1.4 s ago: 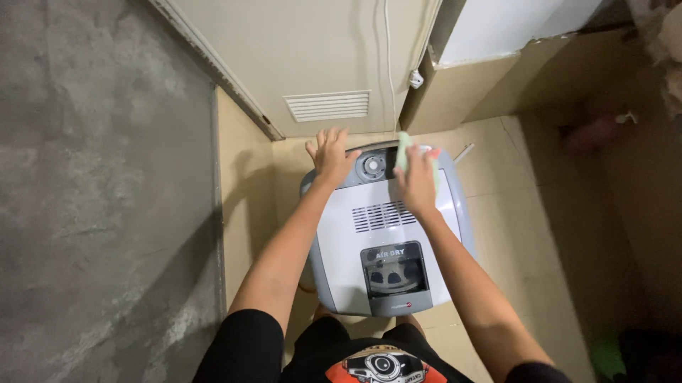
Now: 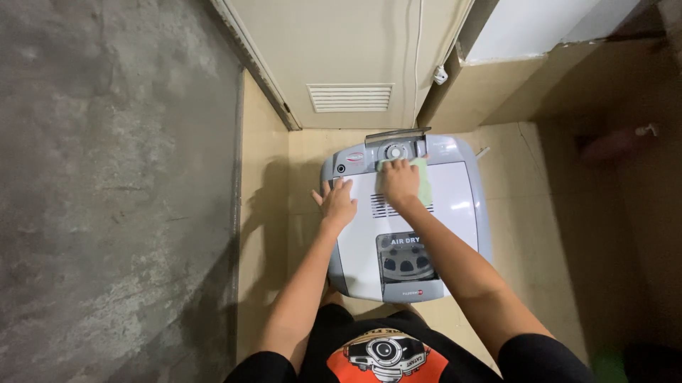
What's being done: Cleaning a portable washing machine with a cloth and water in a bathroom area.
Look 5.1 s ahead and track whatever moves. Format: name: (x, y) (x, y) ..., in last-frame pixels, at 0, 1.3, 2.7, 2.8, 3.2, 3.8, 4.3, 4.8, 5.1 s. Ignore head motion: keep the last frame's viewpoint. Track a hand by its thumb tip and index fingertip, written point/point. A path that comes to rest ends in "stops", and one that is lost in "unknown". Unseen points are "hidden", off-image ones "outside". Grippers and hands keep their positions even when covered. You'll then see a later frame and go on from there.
green and orange cleaning cloth: (413, 179) (381, 174) (439, 172) (438, 173) (394, 187) (416, 148) (415, 159) (404, 146) (415, 143)
right hand: (387, 175)/(388, 168) (369, 183)/(370, 163) (410, 169)/(410, 165) (407, 168)/(409, 167) (375, 183)/(376, 174) (411, 162)/(414, 147) (382, 160)/(388, 150) (395, 164)/(391, 142) (415, 142)/(420, 144)

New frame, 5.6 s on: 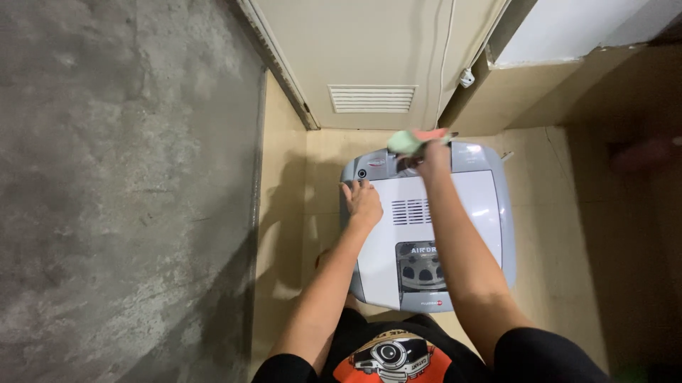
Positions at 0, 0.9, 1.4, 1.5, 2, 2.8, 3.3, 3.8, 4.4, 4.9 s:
green and orange cleaning cloth: (413, 141) (400, 149) (384, 156) (390, 154) (398, 153) (396, 154) (417, 149) (424, 155) (405, 152) (414, 154)
right hand: (424, 128)/(419, 132) (401, 148)/(403, 136) (386, 157)/(387, 147) (389, 158)/(389, 147) (412, 135)/(401, 136) (402, 146)/(399, 141) (425, 136)/(426, 135) (434, 143)/(436, 138) (414, 148)/(408, 138) (418, 145)/(415, 140)

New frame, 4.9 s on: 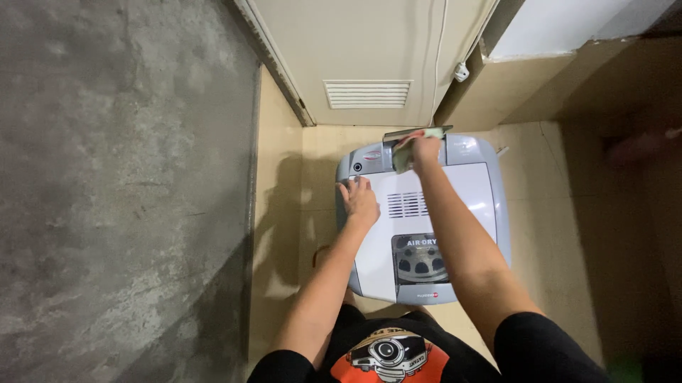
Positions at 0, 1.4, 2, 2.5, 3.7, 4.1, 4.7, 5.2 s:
green and orange cleaning cloth: (411, 148) (371, 235) (403, 226) (440, 187) (346, 195) (328, 200) (335, 277) (345, 266)
left hand: (379, 206)/(365, 187) (335, 215)/(348, 222) (344, 239)/(344, 230) (341, 245)/(343, 237) (305, 262)/(309, 254) (296, 276)/(302, 269) (293, 295)/(297, 286) (299, 286)/(304, 278)
right hand: (415, 138)/(412, 133) (400, 214)/(360, 220) (423, 211)/(408, 214) (408, 205)/(430, 176) (336, 215)/(330, 188) (316, 218)/(307, 203) (335, 314)/(333, 300) (355, 277)/(335, 275)

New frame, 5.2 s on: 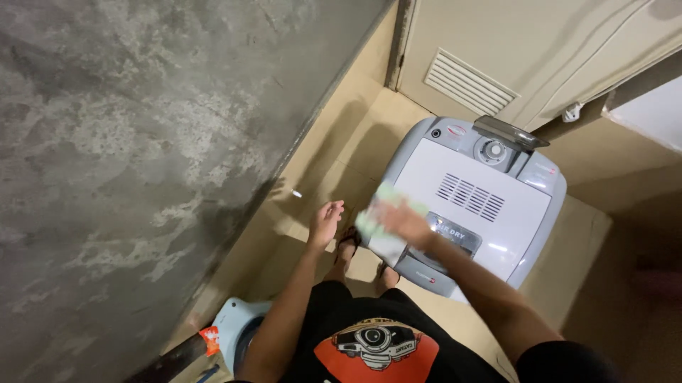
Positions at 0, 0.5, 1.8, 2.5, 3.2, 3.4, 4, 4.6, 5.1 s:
green and orange cleaning cloth: (386, 212) (379, 207) (335, 170) (324, 161) (328, 158) (326, 146) (322, 157) (302, 167) (297, 156)
left hand: (338, 204)/(341, 202) (346, 203)/(351, 203) (306, 162)/(301, 162) (319, 162)/(323, 146) (297, 153)/(307, 145) (279, 150)/(282, 131) (317, 163)/(310, 123) (317, 187)/(308, 173) (303, 153)/(290, 119)
right hand: (388, 226)/(374, 214) (380, 221)/(365, 199) (345, 183)/(338, 165) (341, 180)/(326, 139) (321, 177)/(311, 168) (328, 170)/(316, 166) (311, 138)/(342, 168) (293, 174)/(313, 165) (288, 145)/(299, 170)

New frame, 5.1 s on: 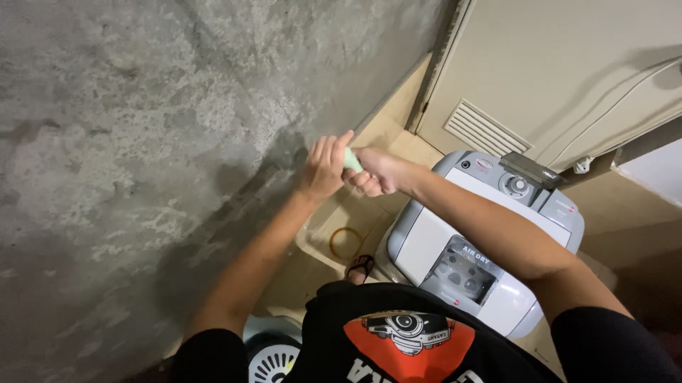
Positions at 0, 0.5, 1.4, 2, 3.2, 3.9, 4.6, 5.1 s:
green and orange cleaning cloth: (351, 161) (345, 139) (332, 150) (364, 134) (453, 222) (515, 262) (525, 274) (567, 303)
left hand: (355, 159)/(349, 129) (348, 140)/(339, 148) (339, 155)/(327, 156) (357, 145)/(340, 126) (435, 206)/(438, 201) (495, 274)/(500, 253) (507, 291)/(517, 290) (448, 247)/(451, 230)
right hand: (343, 151)/(353, 171) (337, 125)/(362, 144) (320, 144)/(332, 151) (368, 137)/(371, 154) (481, 210)/(472, 216) (539, 271)/(543, 262) (532, 277)/(544, 278) (533, 312)/(538, 299)

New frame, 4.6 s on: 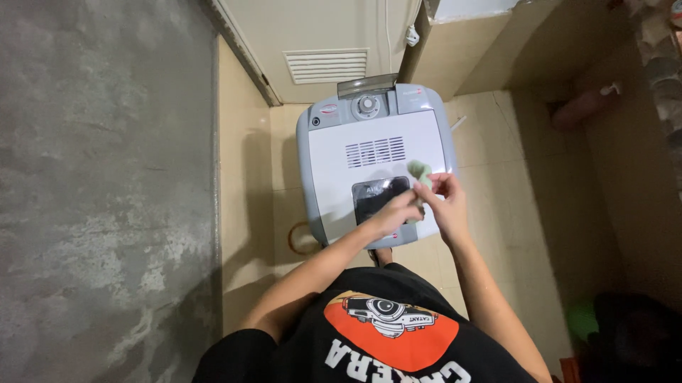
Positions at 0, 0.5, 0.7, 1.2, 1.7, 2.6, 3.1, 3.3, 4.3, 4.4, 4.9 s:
green and orange cleaning cloth: (419, 181) (464, 178) (437, 198) (439, 193) (436, 144) (441, 173) (439, 213) (427, 229) (419, 169) (418, 163) (362, 159)
left hand: (417, 204)/(427, 193) (359, 195)/(352, 177) (346, 193)/(332, 168) (353, 195)/(325, 168) (356, 198)/(325, 168) (353, 199)/(324, 166) (352, 202)/(324, 167) (351, 203)/(324, 166) (332, 204)/(327, 171) stops
right hand: (421, 185)/(431, 177) (445, 205)/(442, 194) (420, 213)/(424, 203) (415, 193)/(445, 174) (416, 145)/(440, 122) (427, 175)/(454, 155) (425, 213)/(457, 201) (417, 228)/(450, 224) (395, 180)/(411, 152) (393, 174)/(410, 146) (342, 178)/(349, 146)

